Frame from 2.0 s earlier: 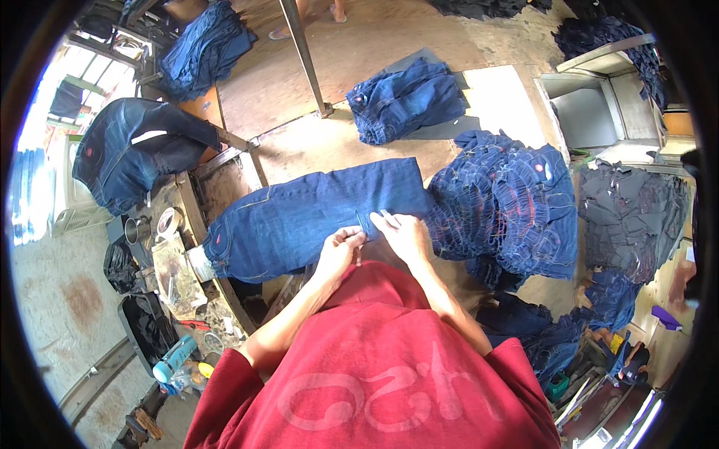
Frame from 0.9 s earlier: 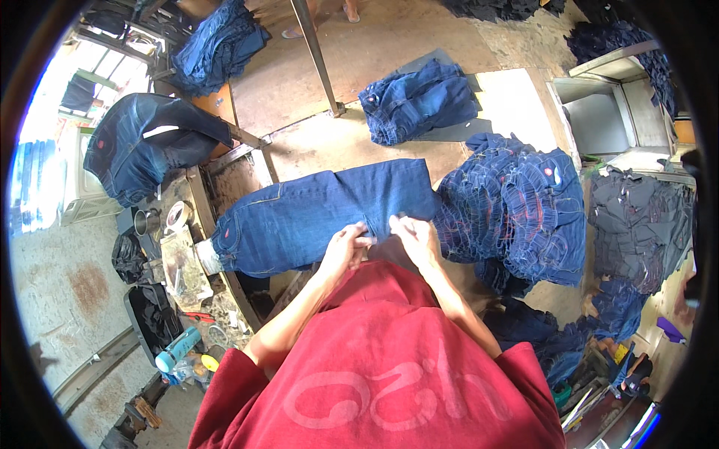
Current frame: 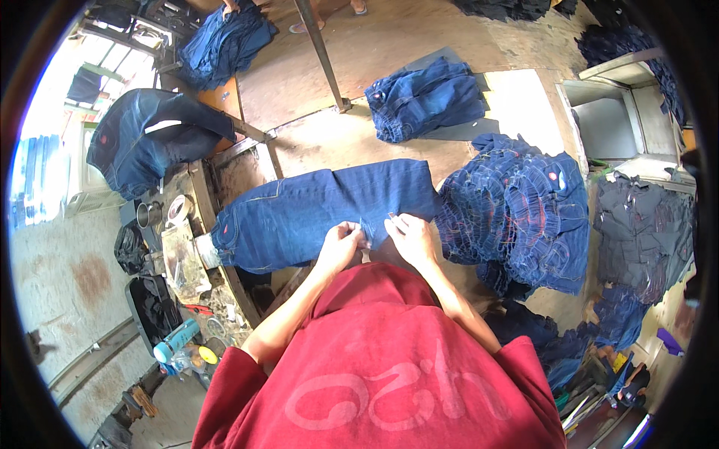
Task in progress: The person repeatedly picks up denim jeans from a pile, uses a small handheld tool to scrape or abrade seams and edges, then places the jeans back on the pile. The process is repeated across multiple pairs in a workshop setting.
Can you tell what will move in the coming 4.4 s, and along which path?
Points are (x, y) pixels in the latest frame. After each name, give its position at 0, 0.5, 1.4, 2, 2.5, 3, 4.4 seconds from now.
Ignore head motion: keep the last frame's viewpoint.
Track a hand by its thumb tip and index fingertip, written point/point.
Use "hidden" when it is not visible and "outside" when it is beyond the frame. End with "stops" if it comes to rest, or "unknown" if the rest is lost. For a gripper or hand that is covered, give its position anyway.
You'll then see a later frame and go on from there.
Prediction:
blue denim jeans: (324, 216) (316, 214) (294, 218) (291, 221) (286, 224) (276, 227) (279, 223)
small metal blade tool: (392, 217) (408, 206) (323, 228) (330, 237) (314, 241) (272, 272) (249, 268)
left hand: (364, 230)/(364, 235) (250, 237)/(225, 237) (266, 268)/(282, 254) (260, 278)/(274, 260) (259, 281)/(270, 261) (257, 281)/(260, 250) (257, 280)/(262, 255)
right hand: (386, 220)/(397, 230) (398, 213)/(406, 214) (303, 229)/(321, 245) (314, 236)/(325, 250) (304, 242)/(317, 248) (268, 274)/(276, 281) (251, 266)/(263, 277)

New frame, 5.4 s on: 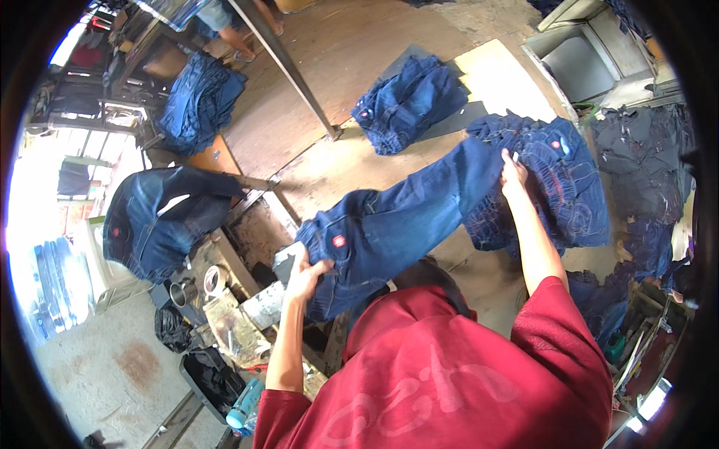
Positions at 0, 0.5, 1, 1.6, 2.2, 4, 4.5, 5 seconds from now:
blue denim jeans: (395, 224) (439, 168) (381, 224) (355, 248) (362, 241) (368, 238) stops
small metal blade tool: (513, 157) (458, 206) (367, 277) (388, 264) (365, 250) (367, 243) (370, 244) (372, 245)
left hand: (331, 266)/(322, 236) (430, 186)/(446, 182) (296, 229)/(317, 217) (274, 273)/(251, 260) (375, 189)/(359, 200) (364, 176)/(360, 175) stops
right hand: (503, 147)/(504, 160) (472, 189)/(489, 202) (375, 285)/(376, 277) (385, 268)/(394, 264) (372, 260)/(369, 253) (373, 251)/(370, 248) stops

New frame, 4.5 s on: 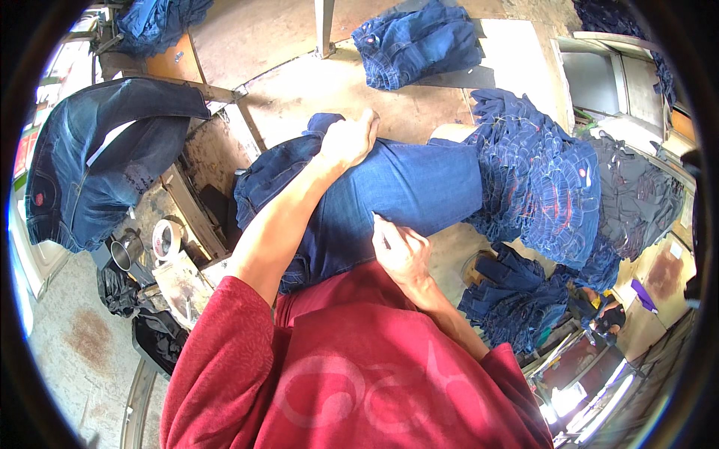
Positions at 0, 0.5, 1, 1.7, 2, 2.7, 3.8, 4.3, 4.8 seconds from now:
small metal blade tool: (375, 216) (377, 217) (379, 218) (399, 211) (406, 213) (423, 217) (423, 224) stops
left hand: (377, 123)/(371, 119) (378, 123)/(372, 119) (377, 123)/(371, 119) (379, 132)/(371, 127) (351, 228)/(345, 218) (388, 227)/(387, 221) (375, 242)/(379, 247) (390, 243)/(387, 247) (381, 243)/(381, 244)
right hand: (380, 224)/(378, 221) (380, 228)/(379, 223) (383, 231)/(380, 224) (396, 225)/(401, 216) (380, 219)/(390, 213) (404, 214)/(407, 213) (403, 226)/(407, 224) (403, 230)/(405, 228) (402, 230)/(403, 229)

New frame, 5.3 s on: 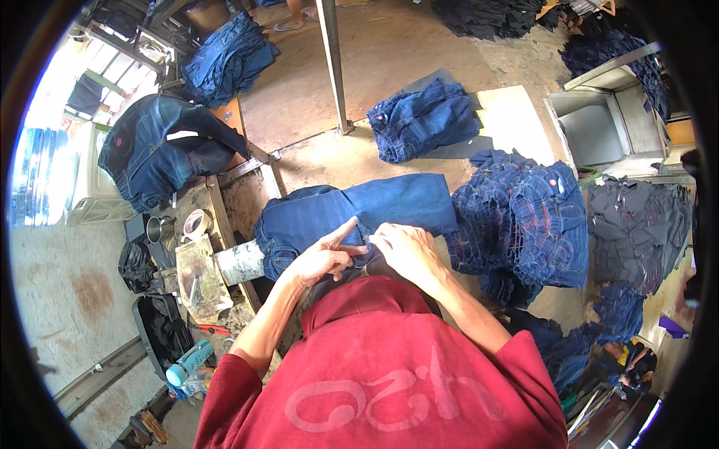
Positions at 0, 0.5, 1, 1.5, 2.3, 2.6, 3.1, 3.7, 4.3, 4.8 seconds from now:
blue denim jeans: (351, 213) (351, 213) (340, 226) (343, 224) (437, 91) (413, 119) stops
blue denim jeans: (548, 220) (548, 220) (548, 220) (548, 220) (548, 220) (552, 223) (561, 230) (510, 121) (373, 222) (375, 225)
small metal blade tool: (372, 239) (373, 234) hidden hidden (519, 259) (543, 224) (624, 209) (505, 154) (345, 278) (434, 208)
left hand: (344, 265)/(353, 220) (345, 264)/(353, 221) (279, 241)/(252, 240) (308, 200)/(308, 194) (482, 59)/(485, 61) (388, 76)/(381, 80) (421, 95)/(419, 99) (493, 88)/(511, 101) (314, 219)/(322, 220) (314, 241)/(318, 228)
right hand: (377, 236)/(382, 235) (379, 228)/(387, 232) (451, 218)/(455, 237) (462, 184)/(459, 198) (511, 243)/(520, 255) (534, 235)/(552, 228) (612, 202)/(617, 208) (501, 161)/(518, 147) (344, 302)/(346, 280) (424, 211)/(432, 206)

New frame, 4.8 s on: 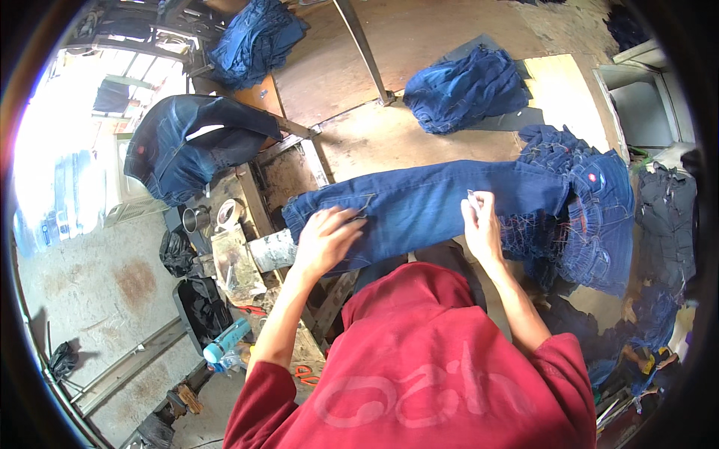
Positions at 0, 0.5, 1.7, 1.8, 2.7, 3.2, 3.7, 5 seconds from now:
blue denim jeans: (410, 211) (395, 216) (401, 224) stops
small metal blade tool: (472, 199) (365, 211) (362, 207) (362, 201) (364, 200) (368, 205) (369, 198) (372, 209)
left hand: (344, 231)/(347, 218) (364, 197)/(356, 180) (362, 194)/(366, 185) (363, 195)/(366, 185) (363, 194)/(364, 186) (364, 191)/(363, 185) stops
right hand: (460, 202)/(470, 196) (370, 226)/(372, 215) (363, 213)/(363, 210) (362, 209)/(362, 208) (364, 208)/(365, 209) (368, 213)/(369, 210) (366, 208)/(368, 206) (371, 213)/(373, 217)

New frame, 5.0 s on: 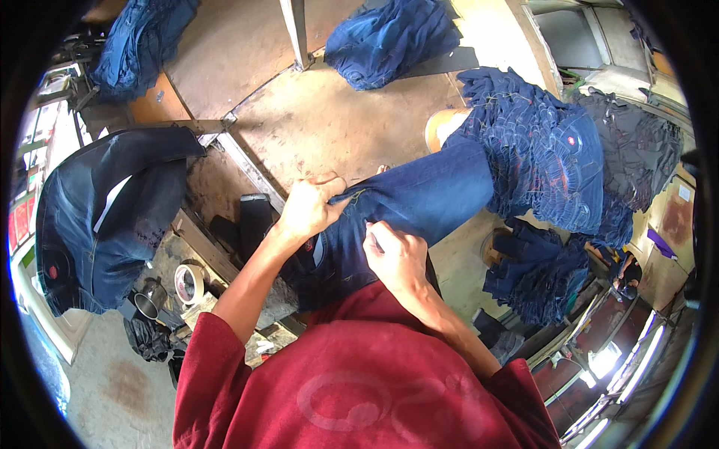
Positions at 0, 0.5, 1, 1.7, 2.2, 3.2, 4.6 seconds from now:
blue denim jeans: (391, 213) (391, 213) (391, 209) (393, 210) (409, 214) (396, 212) (397, 207)
small metal blade tool: (368, 224) (370, 219) (373, 216) (374, 217) (489, 207) (476, 196) (444, 170)
left hand: (349, 201)/(342, 191) (348, 200)/(341, 190) (351, 199)/(342, 191) (348, 197)/(342, 189) (409, 204)/(406, 180) (467, 135)/(428, 138) (449, 115)/(435, 103)
right hand: (368, 229)/(373, 233) (372, 227)/(375, 232) (374, 227)/(375, 225) (375, 226)/(379, 230) (506, 184)/(483, 189) (479, 205)/(480, 195) (447, 180)/(447, 174)

